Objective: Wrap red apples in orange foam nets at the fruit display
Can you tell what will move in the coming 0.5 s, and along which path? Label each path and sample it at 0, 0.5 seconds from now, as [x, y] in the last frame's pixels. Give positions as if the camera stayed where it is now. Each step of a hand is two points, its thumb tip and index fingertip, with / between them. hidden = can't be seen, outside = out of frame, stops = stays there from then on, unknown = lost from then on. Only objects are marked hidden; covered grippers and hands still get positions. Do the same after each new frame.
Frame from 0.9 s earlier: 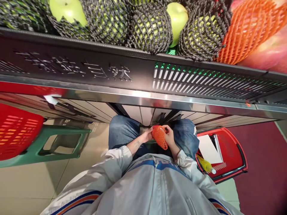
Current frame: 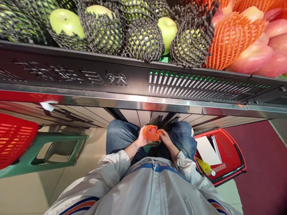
left hand: [145, 125]/[155, 130] [150, 130]/[155, 130]
right hand: [157, 132]/[157, 132] [150, 148]/[155, 127]

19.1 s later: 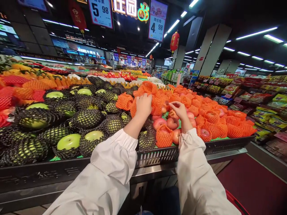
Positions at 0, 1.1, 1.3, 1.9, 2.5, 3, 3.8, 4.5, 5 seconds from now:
red apple: hidden hidden hidden [183, 111] [185, 108] [225, 160] [150, 203] [141, 206] [140, 194]
orange foam net: hidden [163, 105] [172, 99] [188, 131] [191, 130] outside outside outside [175, 208]
left hand: [150, 102]/[151, 99] [156, 102]/[158, 98] [156, 105]/[159, 90] [156, 107]/[158, 98] [159, 110]/[160, 104] [178, 135]/[178, 125] [139, 196]/[159, 193] [127, 192]/[143, 192] [128, 186]/[147, 180]
right hand: [169, 102]/[170, 104] [160, 109]/[171, 109] [174, 98]/[180, 103] [173, 113]/[178, 119] [177, 113]/[189, 107] [214, 165]/[206, 148] [181, 182]/[175, 190] [176, 201]/[179, 201] [178, 181]/[175, 188]

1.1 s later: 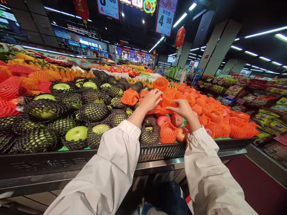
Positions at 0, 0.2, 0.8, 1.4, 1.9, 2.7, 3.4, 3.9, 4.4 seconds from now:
red apple: hidden hidden [188, 110] [190, 107] [230, 159] [154, 195] [145, 198] [145, 187] [153, 183]
orange foam net: [169, 103] [178, 97] [192, 129] [195, 129] outside outside outside [178, 201] outside
left hand: [161, 99]/[164, 95] [161, 102]/[165, 87] [161, 104]/[163, 95] [164, 107]/[165, 101] [185, 132]/[185, 123] [144, 188]/[162, 187] [133, 184]/[146, 185] [134, 179]/[151, 174] [152, 194]/[153, 176]
right hand: [165, 107]/[176, 107] [181, 96]/[186, 101] [177, 111]/[182, 117] [182, 112]/[194, 106] [219, 164]/[211, 147] [184, 178]/[178, 185] [180, 195]/[181, 195] [182, 177]/[178, 183] [162, 196]/[163, 197]

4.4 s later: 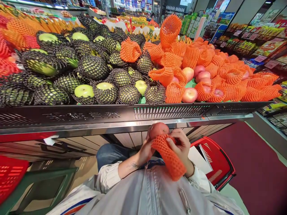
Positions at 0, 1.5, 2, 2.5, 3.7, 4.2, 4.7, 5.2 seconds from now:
red apple: [159, 131] [160, 142] [160, 141] [160, 140] [159, 142] [160, 140] [213, 81] [198, 79]
orange foam net: [170, 156] [169, 146] [169, 143] [161, 147] [159, 142] [160, 140] [214, 81] [198, 78]
left hand: [157, 136]/[159, 128] [160, 150]/[163, 134] [160, 140]/[155, 141] [159, 147]/[155, 143] [159, 148]/[153, 135] [160, 147]/[158, 134] [152, 140]/[150, 129] [148, 138]/[148, 128]
right hand: [166, 138]/[167, 139] [165, 149]/[163, 128] unknown

